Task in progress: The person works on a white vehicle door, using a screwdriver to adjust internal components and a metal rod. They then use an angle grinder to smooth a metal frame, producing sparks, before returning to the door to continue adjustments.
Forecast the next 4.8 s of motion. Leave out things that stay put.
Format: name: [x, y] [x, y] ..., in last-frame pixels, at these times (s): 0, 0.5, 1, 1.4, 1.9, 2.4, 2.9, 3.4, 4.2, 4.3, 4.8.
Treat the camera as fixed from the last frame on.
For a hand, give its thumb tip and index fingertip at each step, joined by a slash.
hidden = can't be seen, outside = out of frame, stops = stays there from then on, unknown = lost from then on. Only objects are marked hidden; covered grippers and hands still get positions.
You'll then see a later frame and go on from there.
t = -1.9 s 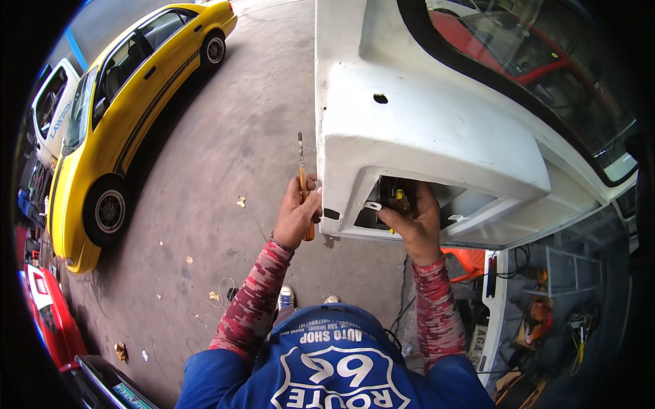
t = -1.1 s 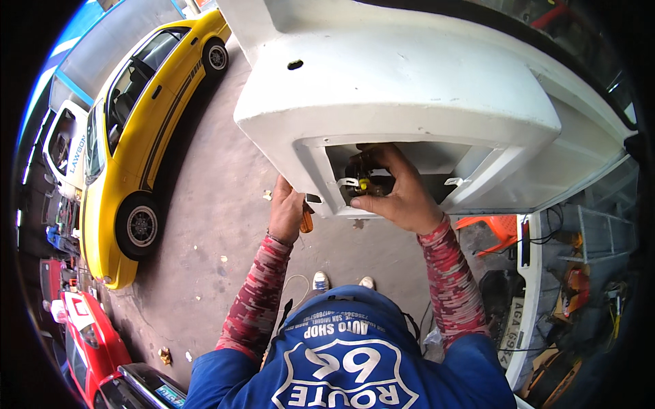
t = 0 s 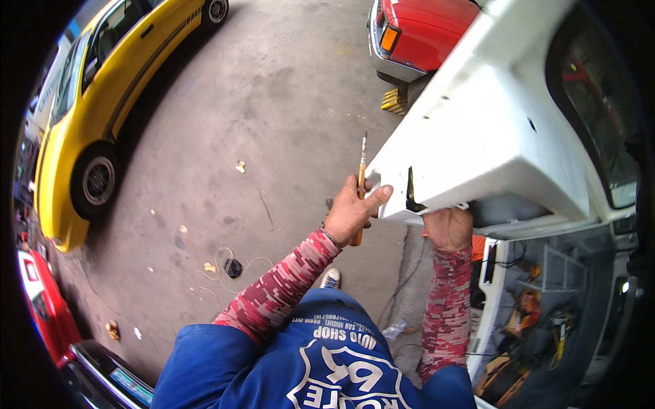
orange-handled screwdriver: [361, 182] [382, 182] [371, 175] [391, 171] [364, 215] [364, 244] [370, 233] [375, 192] [419, 252] stops
door latch with brass rod: [412, 192] [466, 199] [454, 199] [443, 195] [444, 193] [447, 190] [443, 162] [451, 132] [473, 194] [472, 200] [469, 191]
left hand: [388, 186]/[371, 189] [405, 197]/[392, 192] [401, 196]/[380, 199] [419, 214]/[395, 193] [398, 237]/[381, 213] [384, 240]/[377, 231] [385, 229]/[380, 219] [397, 194]/[383, 163] [422, 261]/[410, 237] [422, 264]/[410, 244] [420, 261]/[410, 245]
right hand: [453, 204]/[451, 169] [492, 203]/[467, 185] [494, 200]/[465, 178] [481, 183]/[459, 165] [408, 214]/[413, 197] [449, 199]/[438, 190] [433, 184]/[426, 172] [442, 147]/[435, 133] [460, 199]/[460, 178] [460, 207]/[458, 186] [451, 196]/[446, 175]

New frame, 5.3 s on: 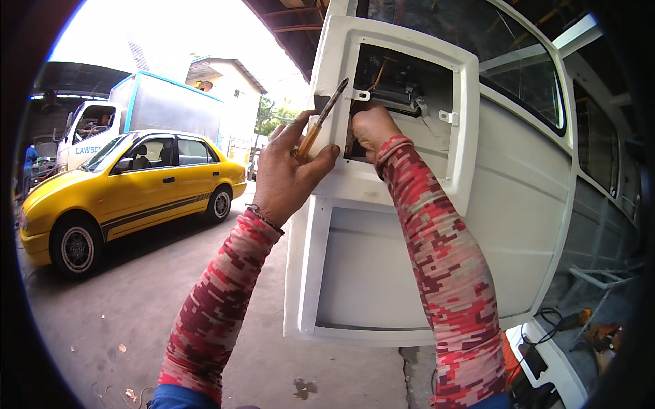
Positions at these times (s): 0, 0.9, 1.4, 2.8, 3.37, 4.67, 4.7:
orange-handled screwdriver: [317, 127] [323, 117] [327, 113] [329, 123] [330, 125] [340, 134] [339, 139]
door latch with brass rod: [359, 112] [360, 117] [362, 116] [389, 139] [394, 146] [456, 352] [441, 373]
left hand: [335, 149]/[312, 113] [337, 145]/[311, 109] [341, 142]/[311, 105] [337, 147]/[312, 112] [338, 150]/[312, 117] [338, 153]/[309, 136] [339, 157]/[309, 144]
right hand: [344, 121]/[335, 110] [329, 101]/[329, 95] [333, 98]/[332, 93] [385, 120]/[374, 122] [386, 130]/[378, 129] [445, 324]/[437, 320] [445, 324]/[437, 320]

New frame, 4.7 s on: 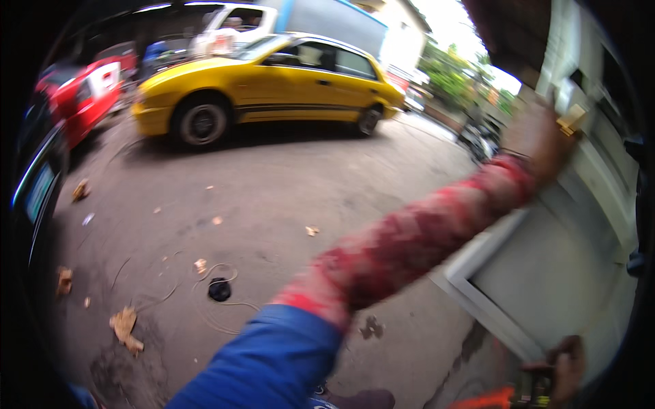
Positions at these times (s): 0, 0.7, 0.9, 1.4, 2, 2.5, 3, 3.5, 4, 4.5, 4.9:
orange-handled screwdriver: [571, 120] [441, 303] [433, 301] [436, 336] [431, 353] [413, 344] [408, 335] [400, 359] [393, 356] [394, 361] [395, 362]
door latch with brass rod: [535, 387] [402, 408] [395, 408] [376, 389] [390, 391] [402, 393] [409, 371] [429, 407] outside outside outside
left hand: [568, 137]/[541, 106] [458, 329]/[452, 329] [454, 331]/[443, 331] [438, 360]/[435, 359] [426, 369]/[425, 365] [418, 361]/[415, 360] [404, 360]/[416, 351] [399, 362]/[408, 352] [393, 360]/[399, 354] [391, 365]/[397, 359] [392, 365]/[397, 360]
right hand: [570, 343]/[563, 336] [411, 389]/[403, 389] [405, 389]/[397, 391] [424, 376]/[400, 378] [430, 367]/[418, 374] [422, 371]/[416, 367] [410, 372]/[409, 370] [409, 371]/[406, 372] [407, 379]/[410, 365] [405, 381]/[407, 366] [399, 380]/[398, 375]

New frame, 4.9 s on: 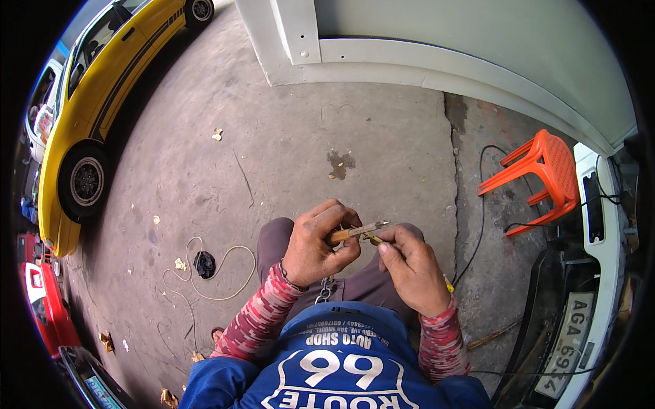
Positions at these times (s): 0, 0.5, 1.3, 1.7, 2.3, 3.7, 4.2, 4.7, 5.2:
orange-handled screwdriver: [353, 232] [328, 226] [363, 231] [404, 243] [390, 250] hidden hidden hidden hidden
door latch with brass rod: [447, 285] [432, 279] [469, 348] [478, 374] [467, 365] hidden outside outside hidden
left hand: [353, 238]/[353, 226] [343, 231]/[344, 225] [372, 233]/[370, 235] [403, 246]/[400, 243] [380, 261]/[381, 248] [620, 216]/[616, 202] [616, 225]/[616, 197] [616, 216]/[606, 212] unknown
right hand: [382, 247]/[378, 237] [365, 240]/[362, 228] [456, 290]/[458, 280] [479, 326]/[482, 318] [468, 326]/[471, 321] outside outside outside unknown

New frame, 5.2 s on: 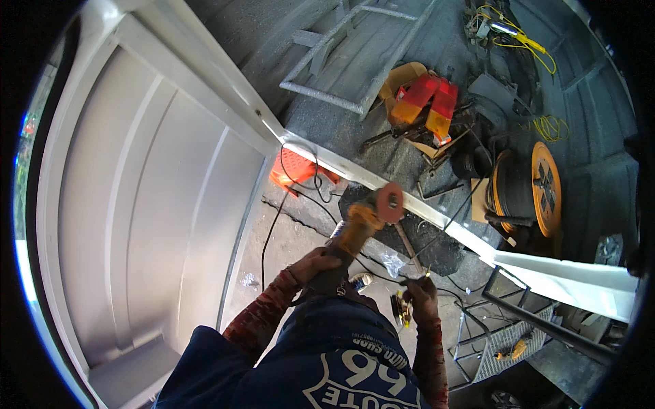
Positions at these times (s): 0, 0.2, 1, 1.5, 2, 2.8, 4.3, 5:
door latch with brass rod: [402, 308] [399, 312] [518, 393] [483, 408] [476, 369] [459, 337] outside outside
orange angle grinder with cord: [355, 233] [421, 276] outside outside [486, 406] [496, 378] outside outside
left hand: [339, 260]/[350, 256] [388, 301]/[401, 294] [338, 282]/[335, 277] [423, 205]/[432, 201] unknown
right hand: [411, 284]/[408, 289] [439, 295]/[438, 270] unknown

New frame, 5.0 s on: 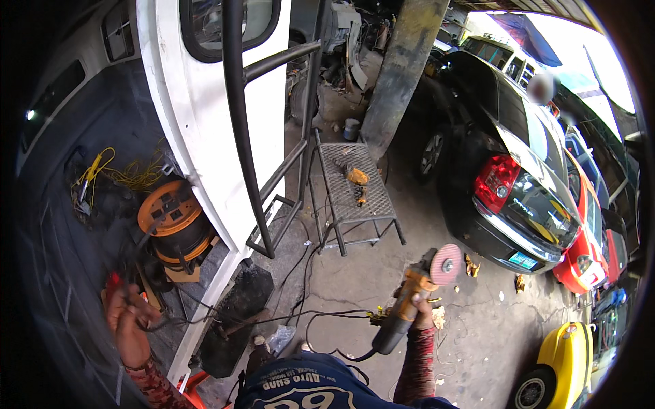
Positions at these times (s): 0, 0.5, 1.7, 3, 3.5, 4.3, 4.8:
door latch with brass rod: [383, 316] [275, 293] [267, 300] [269, 322] [270, 323] [333, 332] [424, 312]
orange angle grinder with cord: [411, 299] [307, 274] [314, 288] [319, 316] [320, 322] [344, 290] [374, 268]
left hand: [127, 301]/[129, 286] [293, 331]/[276, 298] [152, 222]/[147, 226] [184, 212]/[181, 209] [189, 216]/[188, 209] [335, 322]/[323, 298] [385, 284]/[371, 268]
right hand: [414, 298]/[406, 281] [301, 285]/[304, 263] [317, 300]/[316, 271] [326, 313]/[322, 301] [327, 319]/[325, 307] [348, 297]/[343, 289] [384, 324]/[383, 311]

